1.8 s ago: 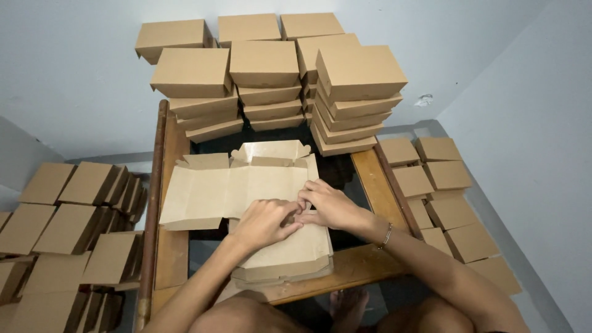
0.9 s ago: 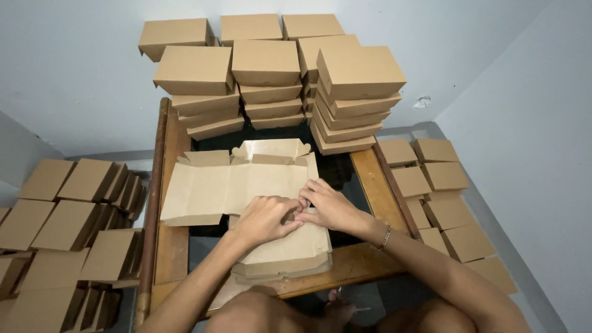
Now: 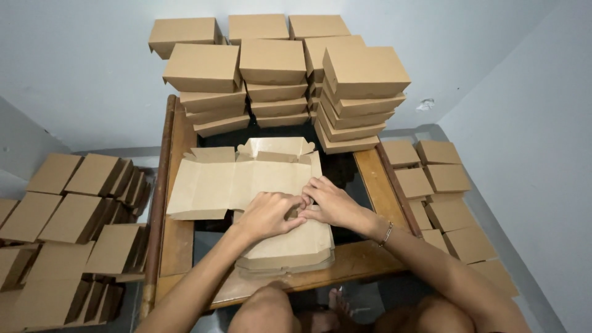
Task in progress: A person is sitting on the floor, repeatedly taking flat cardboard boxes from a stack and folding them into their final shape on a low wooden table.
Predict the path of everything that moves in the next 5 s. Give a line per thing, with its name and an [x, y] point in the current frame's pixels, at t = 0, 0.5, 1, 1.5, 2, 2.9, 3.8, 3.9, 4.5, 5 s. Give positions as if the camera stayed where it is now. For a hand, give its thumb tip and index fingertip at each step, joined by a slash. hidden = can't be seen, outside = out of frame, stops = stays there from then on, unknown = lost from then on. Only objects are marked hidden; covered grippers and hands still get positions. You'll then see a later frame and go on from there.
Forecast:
brown cardboard box blank: [243, 184] [244, 185] [244, 186] [246, 187] [235, 168] [269, 172] [255, 167] [251, 170] [253, 179] [252, 179]
left hand: [301, 221]/[298, 212] [301, 222]/[297, 214] [301, 223]/[297, 215] [234, 230]/[234, 220] [220, 165]/[212, 172] [271, 168]/[270, 169] [269, 175]/[275, 164] [267, 181]/[273, 172] [276, 179]/[281, 174] [283, 183]/[278, 173]
right hand: [303, 218]/[310, 205] [303, 219]/[310, 206] [301, 220]/[310, 206] [310, 219]/[311, 206] [314, 152]/[309, 132] [296, 184]/[292, 169] [291, 189]/[291, 168] [294, 199]/[293, 169] [304, 195]/[304, 170] [299, 182]/[295, 159]

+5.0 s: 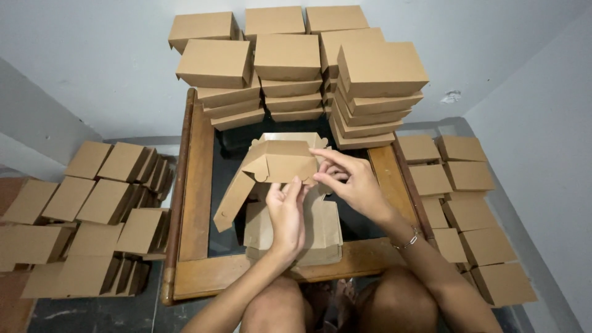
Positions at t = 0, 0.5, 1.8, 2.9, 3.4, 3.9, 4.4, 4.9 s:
brown cardboard box blank: [268, 171] [270, 171] [274, 172] [277, 179] [275, 169] [272, 178] [305, 214] [310, 212]
left hand: [299, 176]/[294, 165] [306, 178]/[300, 167] [307, 183]/[300, 169] [303, 171]/[313, 178] [296, 180]/[304, 197] [303, 215]/[314, 193] [302, 194]/[313, 194] [307, 156]/[327, 165]
right hand: [315, 176]/[311, 152] [312, 175]/[312, 160] [313, 176]/[324, 167] [321, 171]/[327, 187] [312, 182]/[329, 188] [333, 161]/[324, 173] [323, 167]/[322, 141] [305, 178]/[310, 149]

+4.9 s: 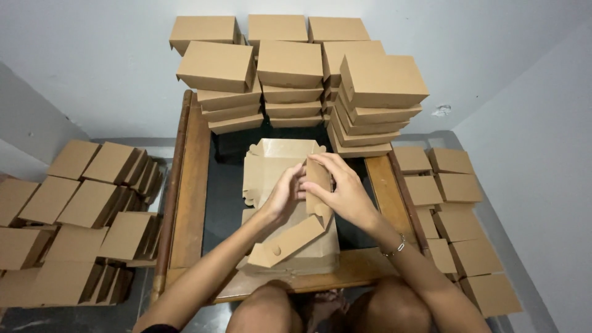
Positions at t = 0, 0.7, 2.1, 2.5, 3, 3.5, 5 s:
brown cardboard box blank: [307, 217] [312, 213] [311, 210] [326, 219] [323, 220] [310, 221] [319, 220]
left hand: [306, 162]/[325, 172] [318, 179]/[321, 170] [311, 143]/[309, 139] [321, 187]/[321, 172] [311, 176]/[318, 168] [326, 187]/[323, 160] [315, 176]/[320, 156]
right hand: [304, 183]/[309, 155] [311, 187]/[315, 151] [311, 146]/[307, 130] [314, 168]/[313, 162] [316, 165]/[328, 169] [324, 155]/[327, 177] [317, 169]/[322, 154]

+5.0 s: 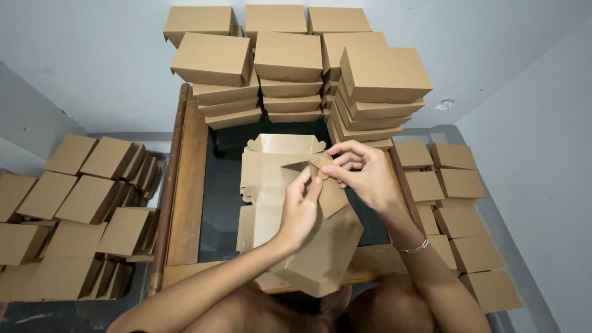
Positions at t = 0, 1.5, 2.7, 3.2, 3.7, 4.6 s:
left hand: [320, 177]/[325, 156] [329, 175]/[328, 159] [324, 173]/[327, 158] [311, 160]/[326, 169] [308, 164]/[313, 178] [313, 176]/[318, 168]
right hand: [322, 170]/[327, 153] [322, 162]/[328, 148] [319, 162]/[319, 150] [317, 170]/[312, 166] stops

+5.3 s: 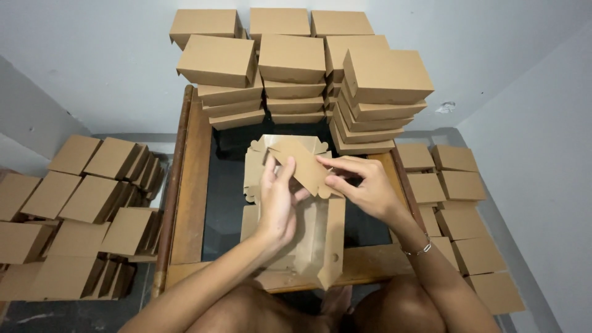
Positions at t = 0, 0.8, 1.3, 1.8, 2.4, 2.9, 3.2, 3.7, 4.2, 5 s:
brown cardboard box blank: [308, 203] [295, 137] [305, 159] [300, 148] [298, 151] [297, 150] [296, 148] [296, 147] [303, 144] [304, 145]
left hand: [292, 155]/[278, 143] [309, 156]/[311, 173] [309, 163]/[315, 156] [314, 171]/[316, 163] [312, 173]/[310, 157] [312, 174]/[310, 160] [311, 171]/[309, 157] [307, 168]/[307, 153] [319, 173]/[320, 160] [315, 172]/[316, 160]
right hand: [325, 177]/[318, 160] [320, 173]/[329, 137] [327, 172]/[330, 151] [324, 171]/[333, 163] [321, 169]/[333, 163] [321, 165]/[334, 160] [320, 164]/[333, 160] [320, 173]/[327, 164] [330, 172]/[336, 166] [329, 164]/[341, 163]

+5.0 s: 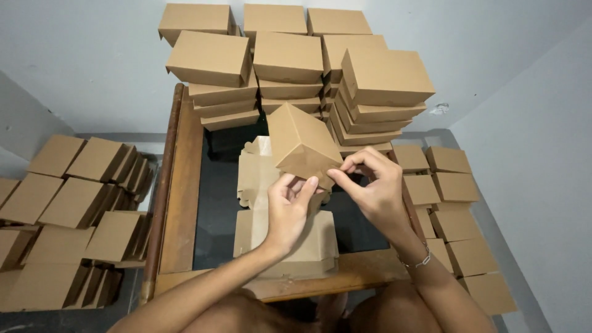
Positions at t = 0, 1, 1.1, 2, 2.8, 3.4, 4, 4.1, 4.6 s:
brown cardboard box blank: [302, 150] [297, 167] [297, 168] [293, 159] [302, 180] [293, 186] [289, 184] [289, 182] [291, 167]
left hand: [314, 177]/[315, 165] [314, 166]/[321, 178] [317, 165]/[316, 191] [330, 180]/[335, 183] [308, 213]/[313, 209] [305, 215]/[306, 214] [322, 178]/[325, 173] [323, 176]/[322, 170] [327, 150]/[321, 151]
right hand: [329, 170]/[341, 169] [332, 168]/[336, 187] [332, 169]/[340, 191] [322, 183]/[337, 197] [349, 162]/[335, 140] [314, 193]/[315, 161] [313, 192]/[308, 160] [313, 190]/[307, 157] [330, 171]/[329, 140]

